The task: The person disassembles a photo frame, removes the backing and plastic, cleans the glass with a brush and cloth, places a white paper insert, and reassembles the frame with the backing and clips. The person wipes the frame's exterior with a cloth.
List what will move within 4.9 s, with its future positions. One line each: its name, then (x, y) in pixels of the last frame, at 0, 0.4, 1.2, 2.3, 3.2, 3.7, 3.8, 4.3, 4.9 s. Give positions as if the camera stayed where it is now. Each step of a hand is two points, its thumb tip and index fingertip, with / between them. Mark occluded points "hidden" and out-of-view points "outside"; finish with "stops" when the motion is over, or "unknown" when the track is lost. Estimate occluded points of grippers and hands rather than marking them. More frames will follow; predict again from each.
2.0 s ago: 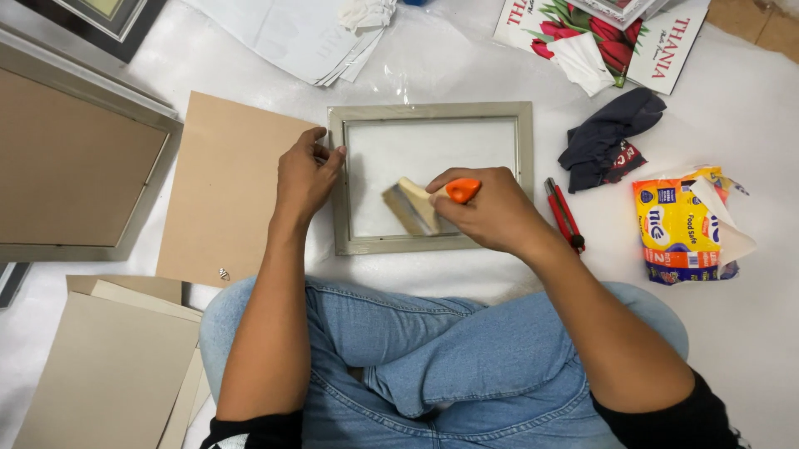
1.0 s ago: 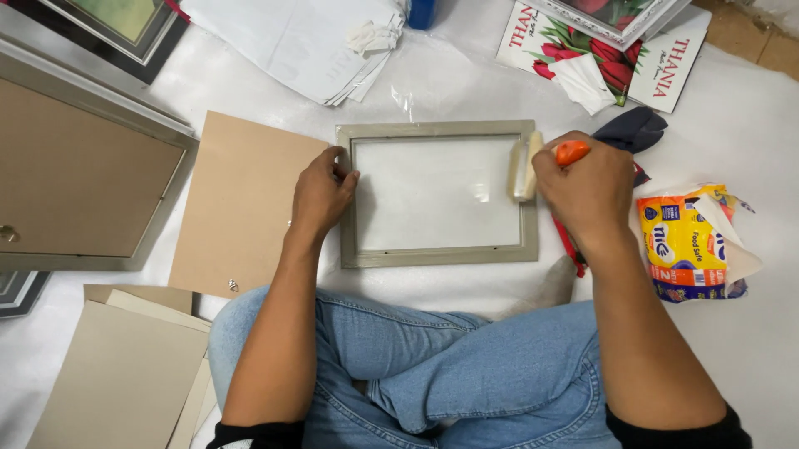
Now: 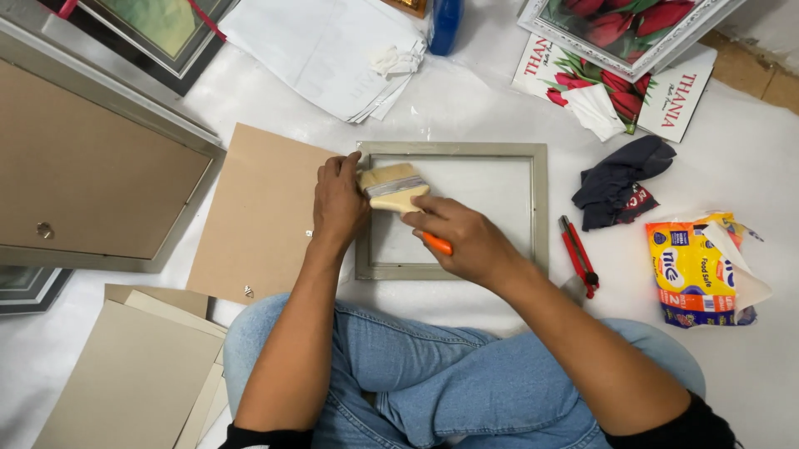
paintbrush with orange-tipped handle: (403, 200) (476, 177) (425, 222) (426, 214) (485, 187) (421, 189) (439, 183) (533, 168) (402, 237)
right hand: (420, 230)/(405, 218) (498, 202)/(486, 188) (444, 228)/(440, 215) (444, 223)/(431, 204) (497, 173)/(497, 163) (430, 198)/(423, 177) (450, 189)/(441, 174) (528, 181)/(522, 177) (403, 252)/(399, 246)

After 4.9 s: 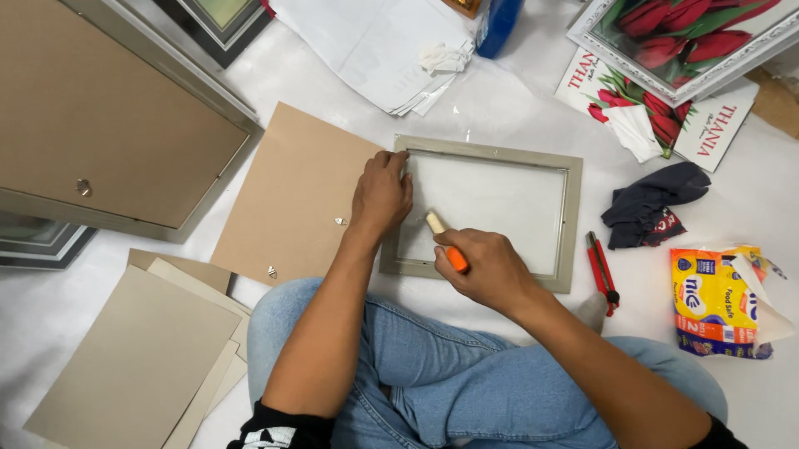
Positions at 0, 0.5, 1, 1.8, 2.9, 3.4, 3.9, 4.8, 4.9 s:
paintbrush with orange-tipped handle: (443, 237) (427, 241) (541, 216) (518, 199) (596, 197) (501, 199) (577, 202) (508, 207) (494, 205)
left hand: (406, 177)/(406, 157) (401, 176)/(405, 157) (406, 180)/(407, 159) (403, 181)/(404, 161) (408, 184)/(408, 157) (476, 238)/(469, 171) (554, 200)/(540, 178) (466, 194)/(442, 172) (442, 188)/(422, 165)
right hand: (442, 251)/(438, 245) (445, 247)/(434, 232) (552, 219)/(545, 205) (516, 207)/(508, 186) (602, 189)/(597, 184) (473, 244)/(475, 200) (605, 186)/(605, 170) (634, 175)/(624, 164) (635, 173)/(627, 162)

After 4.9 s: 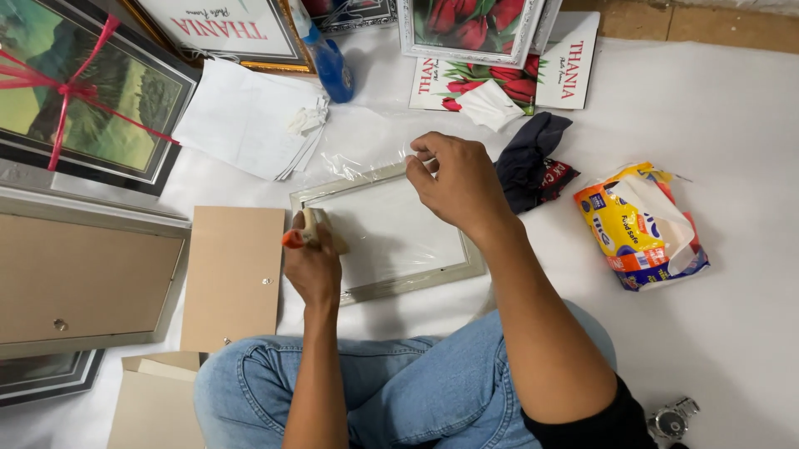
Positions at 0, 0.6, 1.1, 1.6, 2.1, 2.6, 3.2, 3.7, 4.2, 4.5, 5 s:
paintbrush with orange-tipped handle: (315, 232) (331, 255) (399, 249) (354, 235) (512, 226) (536, 215) stops
dark cloth with red print: (533, 163) (533, 163) (533, 163) (533, 163) (533, 163) (524, 158) (474, 148) (337, 238) (349, 224) (432, 180) (377, 201)
clear plastic film: (360, 150) (365, 147) (363, 149) (355, 146) (344, 152) (338, 157) (333, 154) (375, 130) stops
left hand: (322, 225)/(299, 212) (340, 251)/(321, 237) (411, 243)/(392, 224) (370, 242)/(350, 219) (520, 233)/(493, 230) (496, 203)/(511, 194) (491, 172)/(470, 161) (324, 254)/(324, 253) (328, 238)/(318, 228) (295, 217)/(279, 203) (326, 228)/(311, 217)
right hand: (413, 160)/(415, 151) (416, 163)/(418, 152) (414, 170)/(417, 160) (399, 163)/(399, 155) (398, 145)/(395, 147) (384, 143)/(381, 148) (385, 138)/(383, 141) (317, 206)/(306, 217) (341, 224)/(343, 212) (420, 198)/(433, 173) (376, 220)/(366, 198)

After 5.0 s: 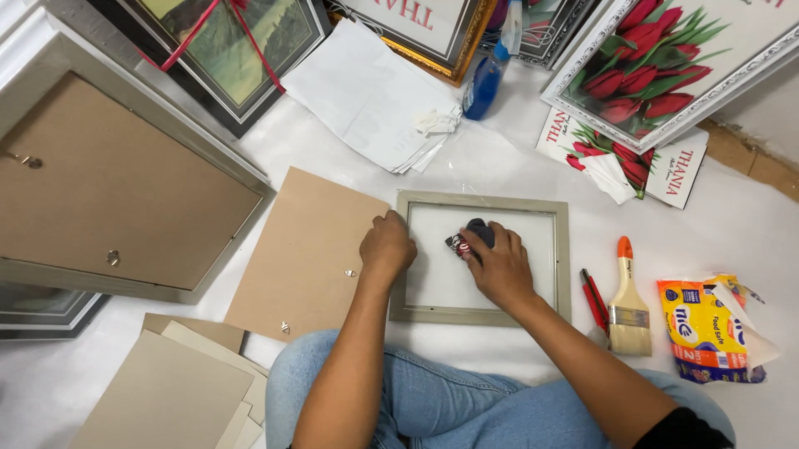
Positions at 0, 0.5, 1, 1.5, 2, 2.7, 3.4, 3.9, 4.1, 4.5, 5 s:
dark cloth with red print: (472, 238) (455, 237) (493, 284) (430, 243) (524, 239) (522, 242) (481, 234) (578, 321) (634, 288) (658, 309) (658, 309)
left hand: (408, 245)/(393, 228) (402, 248)/(393, 227) (403, 243)/(396, 222) (406, 245)/(396, 222) (407, 246)/(396, 224) (409, 247)/(398, 226) (409, 249)/(399, 226) (411, 248)/(400, 226) (415, 253)/(399, 228) (424, 273)/(406, 248) (418, 275)/(397, 257)
right hand: (468, 257)/(463, 232) (463, 253)/(451, 235) (491, 302)/(484, 274) (437, 257)/(429, 227) (531, 248)/(532, 222) (528, 257)/(527, 228) (485, 249)/(481, 228) (558, 293)/(556, 284) (616, 287)/(629, 267) (575, 277)/(574, 254) (566, 283)/(566, 261)

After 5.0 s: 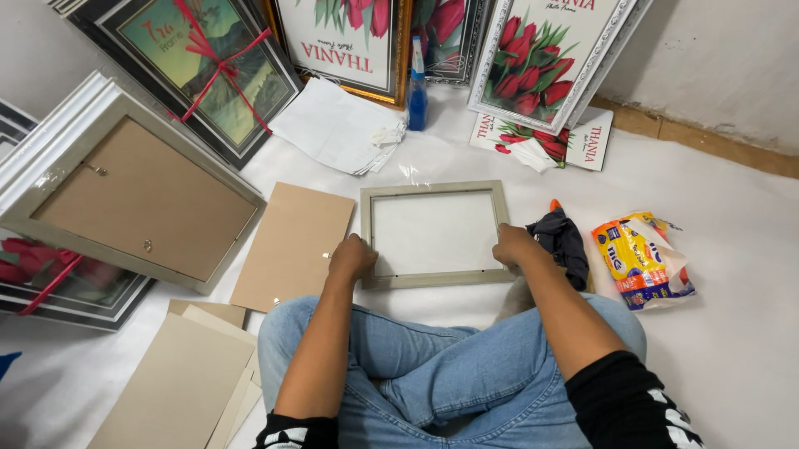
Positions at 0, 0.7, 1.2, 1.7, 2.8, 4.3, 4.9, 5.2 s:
white paper insert: (337, 126) (337, 126) (331, 128) (332, 126) (340, 134) (437, 243) (433, 242) (429, 244)
left hand: (375, 256)/(358, 247) (371, 231)/(352, 215) (341, 178)/(345, 169) (345, 167)/(343, 165) (378, 200)/(379, 202) (379, 248)/(364, 213) (373, 255)/(354, 225) (371, 256)/(351, 229)
right hand: (500, 251)/(502, 236) (442, 248)/(442, 231) (444, 235)/(444, 223) (442, 235)/(441, 224) (428, 198)/(426, 205) (493, 245)/(506, 238) (490, 253)/(513, 244) (488, 257)/(509, 245)

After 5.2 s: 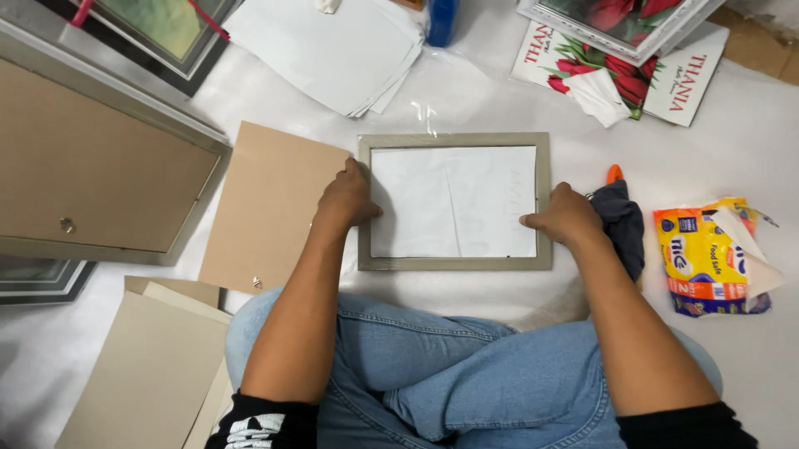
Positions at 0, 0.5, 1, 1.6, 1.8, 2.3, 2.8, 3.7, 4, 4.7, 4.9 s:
clear plastic film: (444, 107) (444, 107) (444, 107) (444, 107) (444, 107) (444, 107) (471, 97) (489, 131) (451, 201) stops
left hand: (379, 214)/(353, 176) (380, 244)/(352, 167) (390, 247)/(359, 157) (351, 191)/(300, 149) (338, 199)/(280, 163) (381, 179)/(357, 126) (452, 82)/(440, 40) (466, 133)/(475, 117) (456, 294)/(470, 265) (454, 267)/(467, 227) (455, 261)/(467, 231)
right hand: (528, 221)/(555, 203) (523, 238)/(555, 203) (515, 244)/(554, 204) (527, 214)/(559, 200) (528, 209)/(556, 198) (528, 202)/(552, 182) (504, 194)/(525, 166) (527, 177)/(548, 147) (548, 181)/(557, 154) (496, 232)/(496, 195) (499, 229)/(499, 197)

